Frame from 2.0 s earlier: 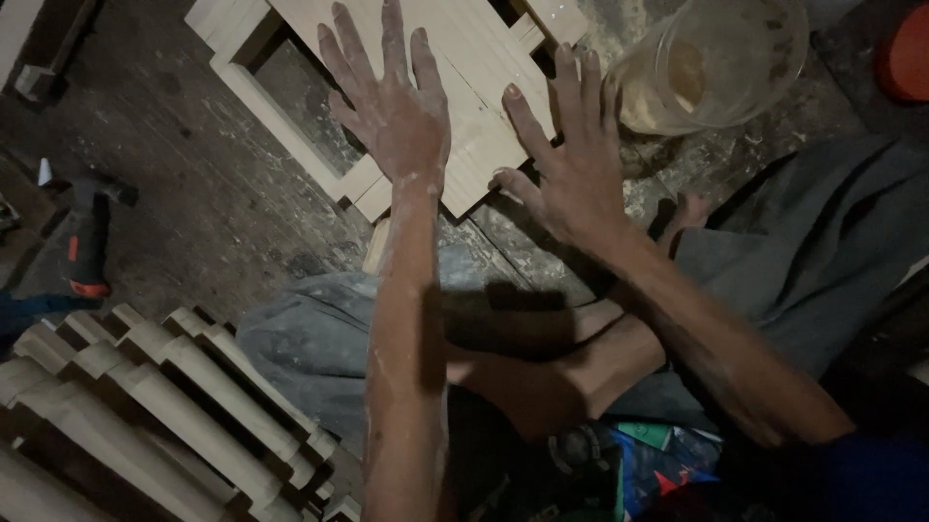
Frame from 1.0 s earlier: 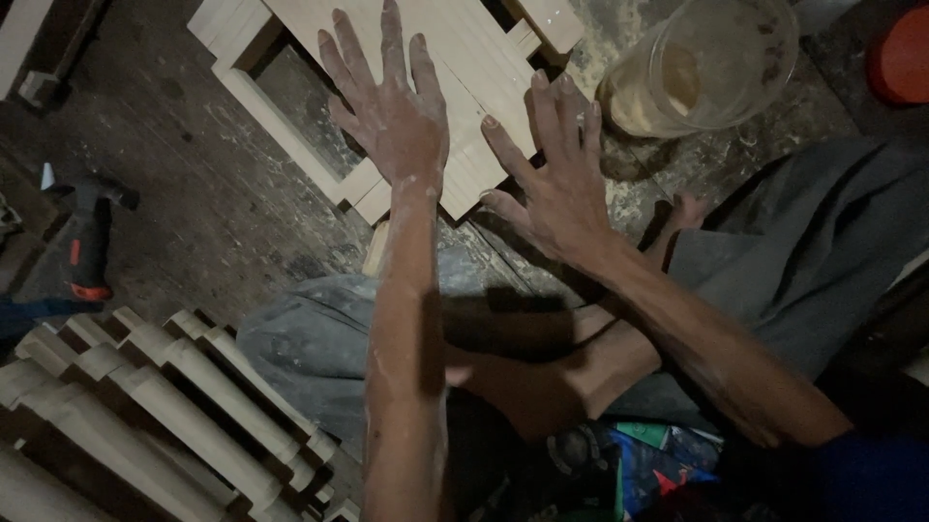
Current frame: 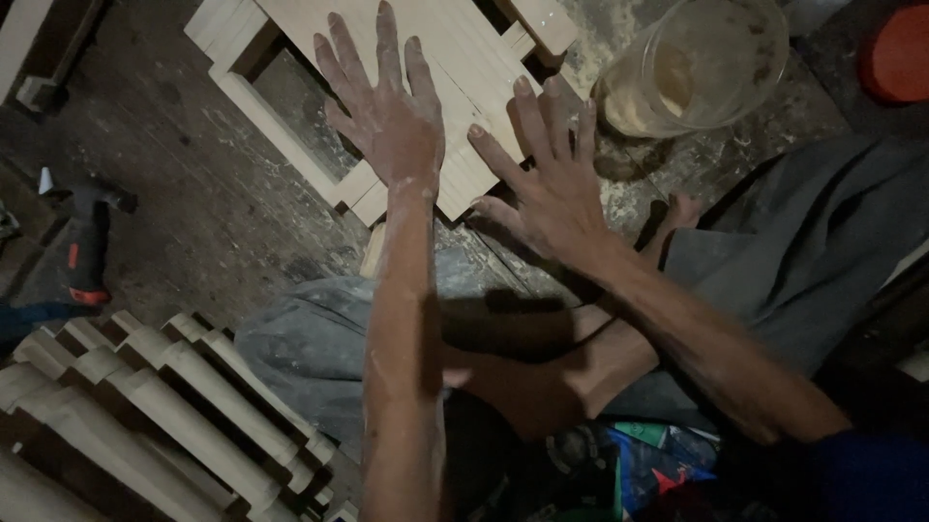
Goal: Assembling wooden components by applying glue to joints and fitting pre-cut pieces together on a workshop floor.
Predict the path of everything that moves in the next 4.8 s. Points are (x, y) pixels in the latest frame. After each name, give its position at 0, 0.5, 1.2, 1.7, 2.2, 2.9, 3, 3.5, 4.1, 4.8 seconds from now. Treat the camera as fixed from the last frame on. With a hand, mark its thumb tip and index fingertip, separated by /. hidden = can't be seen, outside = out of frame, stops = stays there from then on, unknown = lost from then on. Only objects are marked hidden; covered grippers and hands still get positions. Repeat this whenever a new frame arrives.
right hand: (473, 200)/(472, 129) (496, 189)/(485, 117) (477, 211)/(490, 101) (468, 213)/(461, 143) (475, 183)/(481, 116) (486, 185)/(492, 100) (486, 192)/(492, 102) (482, 205)/(492, 91) (471, 179)/(476, 119) (488, 179)/(502, 96)

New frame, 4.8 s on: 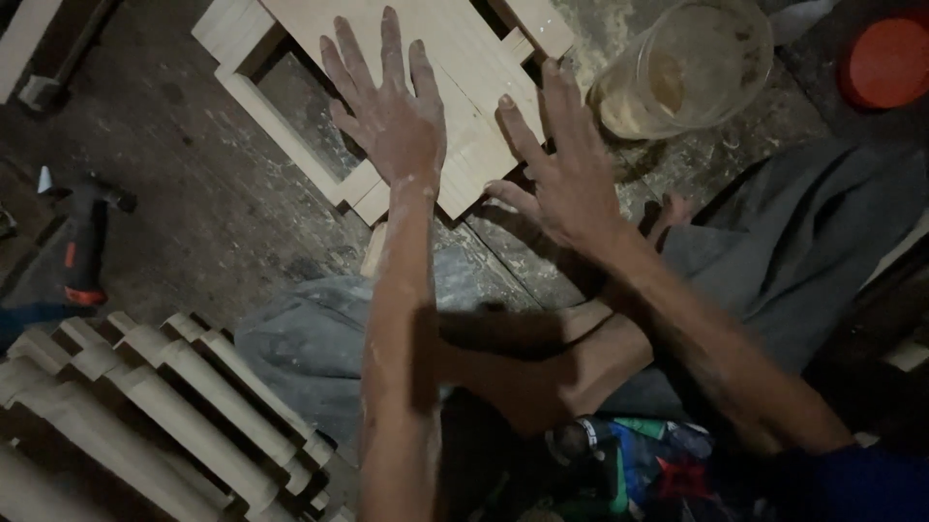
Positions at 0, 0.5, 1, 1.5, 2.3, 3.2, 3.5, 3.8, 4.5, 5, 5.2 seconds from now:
right hand: (487, 183)/(501, 102) (482, 212)/(492, 108) (465, 188)/(469, 123) (492, 171)/(493, 107) (501, 195)/(489, 101) (509, 162)/(509, 102) (482, 190)/(494, 118) (471, 209)/(470, 144) (466, 218)/(460, 154) (456, 239)/(451, 173) (484, 191)/(497, 116)

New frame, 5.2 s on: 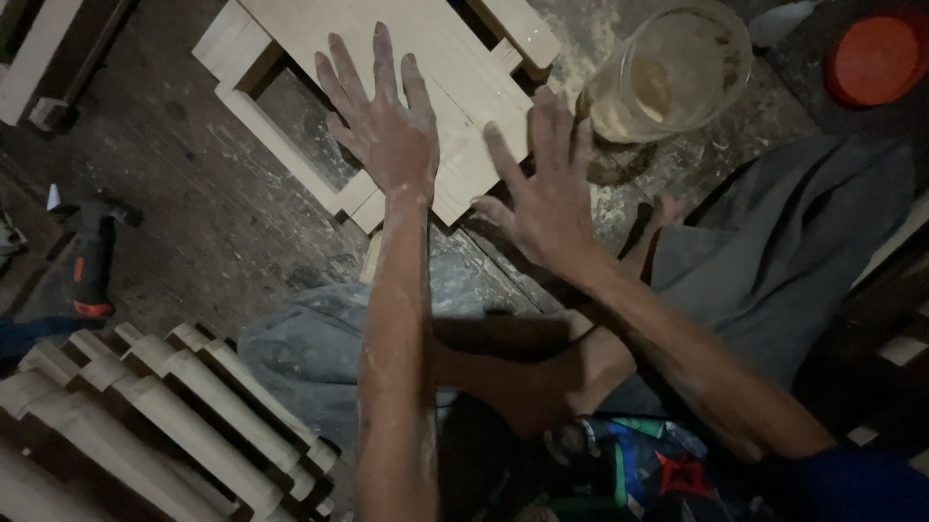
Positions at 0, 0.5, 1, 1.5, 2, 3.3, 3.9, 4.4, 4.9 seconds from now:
right hand: (478, 199)/(490, 127) (481, 189)/(527, 106) (664, 84)/(669, 90) (605, 123)/(633, 131) (659, 79)/(665, 73) (445, 159)/(452, 90) (450, 185)/(440, 119) (473, 181)/(462, 110) (438, 182)/(467, 91)

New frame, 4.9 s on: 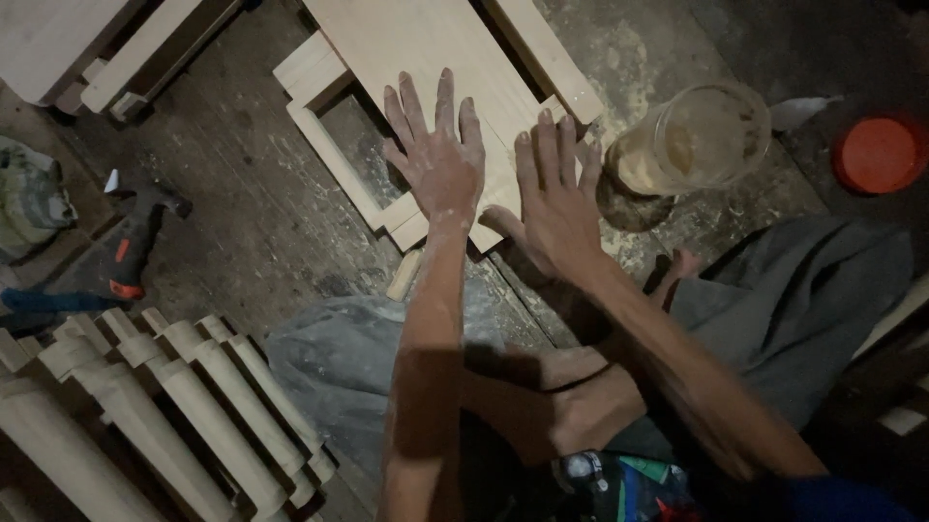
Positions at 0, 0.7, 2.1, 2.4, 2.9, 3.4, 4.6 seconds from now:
right hand: (485, 212)/(525, 135) (492, 205)/(498, 144) (493, 196)/(499, 135) (505, 199)/(524, 129) (483, 214)/(489, 151) (513, 193)/(530, 132) (507, 199)/(529, 138)

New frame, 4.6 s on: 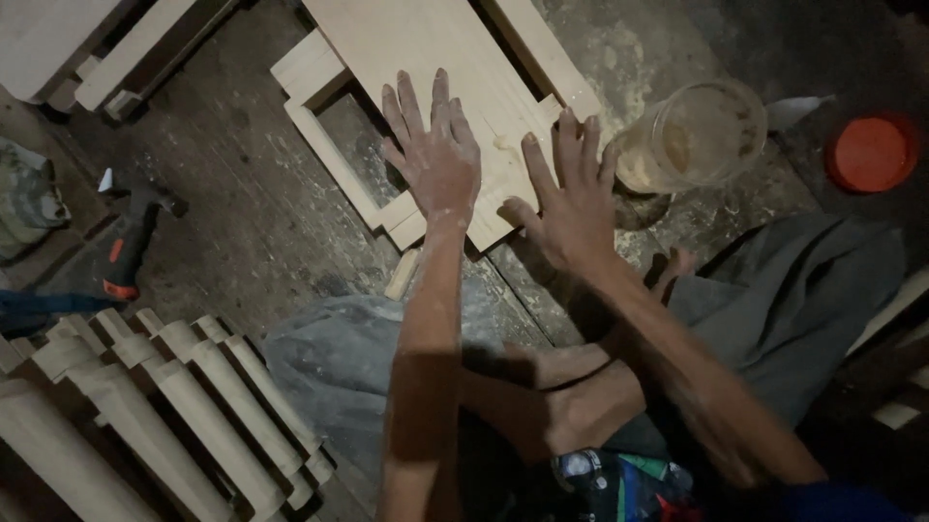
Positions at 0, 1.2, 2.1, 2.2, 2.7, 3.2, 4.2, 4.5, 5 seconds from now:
left hand: (459, 111)/(442, 74) (450, 116)/(426, 77) (434, 141)/(410, 79) stops
right hand: (507, 199)/(529, 138) (482, 189)/(499, 123) (493, 190)/(496, 139) (508, 182)/(508, 130) (491, 200)/(505, 134) (485, 190)/(488, 133) (480, 206)/(481, 149) (481, 177)/(480, 124) (483, 178)/(496, 115)

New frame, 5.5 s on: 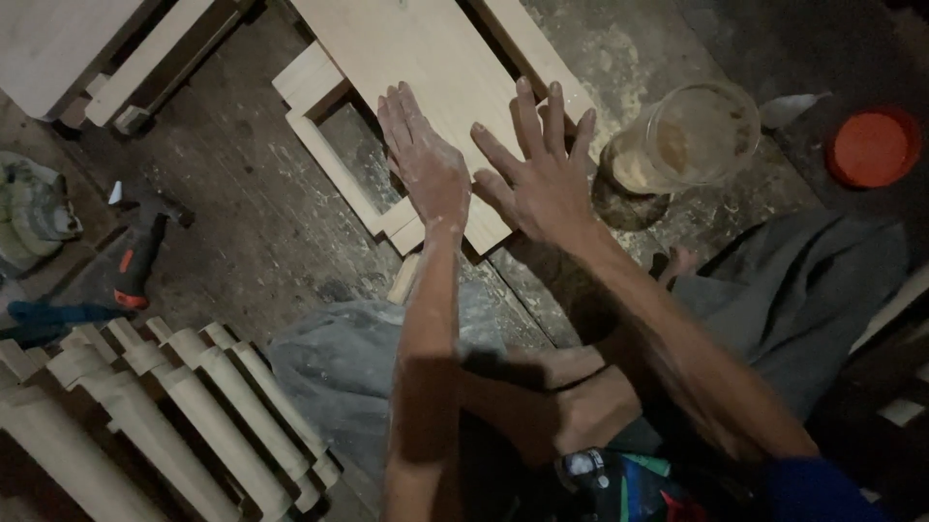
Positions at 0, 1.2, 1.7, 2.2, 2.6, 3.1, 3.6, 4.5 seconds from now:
right hand: (478, 175)/(475, 129) (471, 178)/(469, 128) (468, 170)/(470, 121) (472, 172)/(478, 109) (462, 176)/(458, 122) (477, 161)/(484, 106) (468, 161)/(471, 105) (462, 173)/(466, 118)

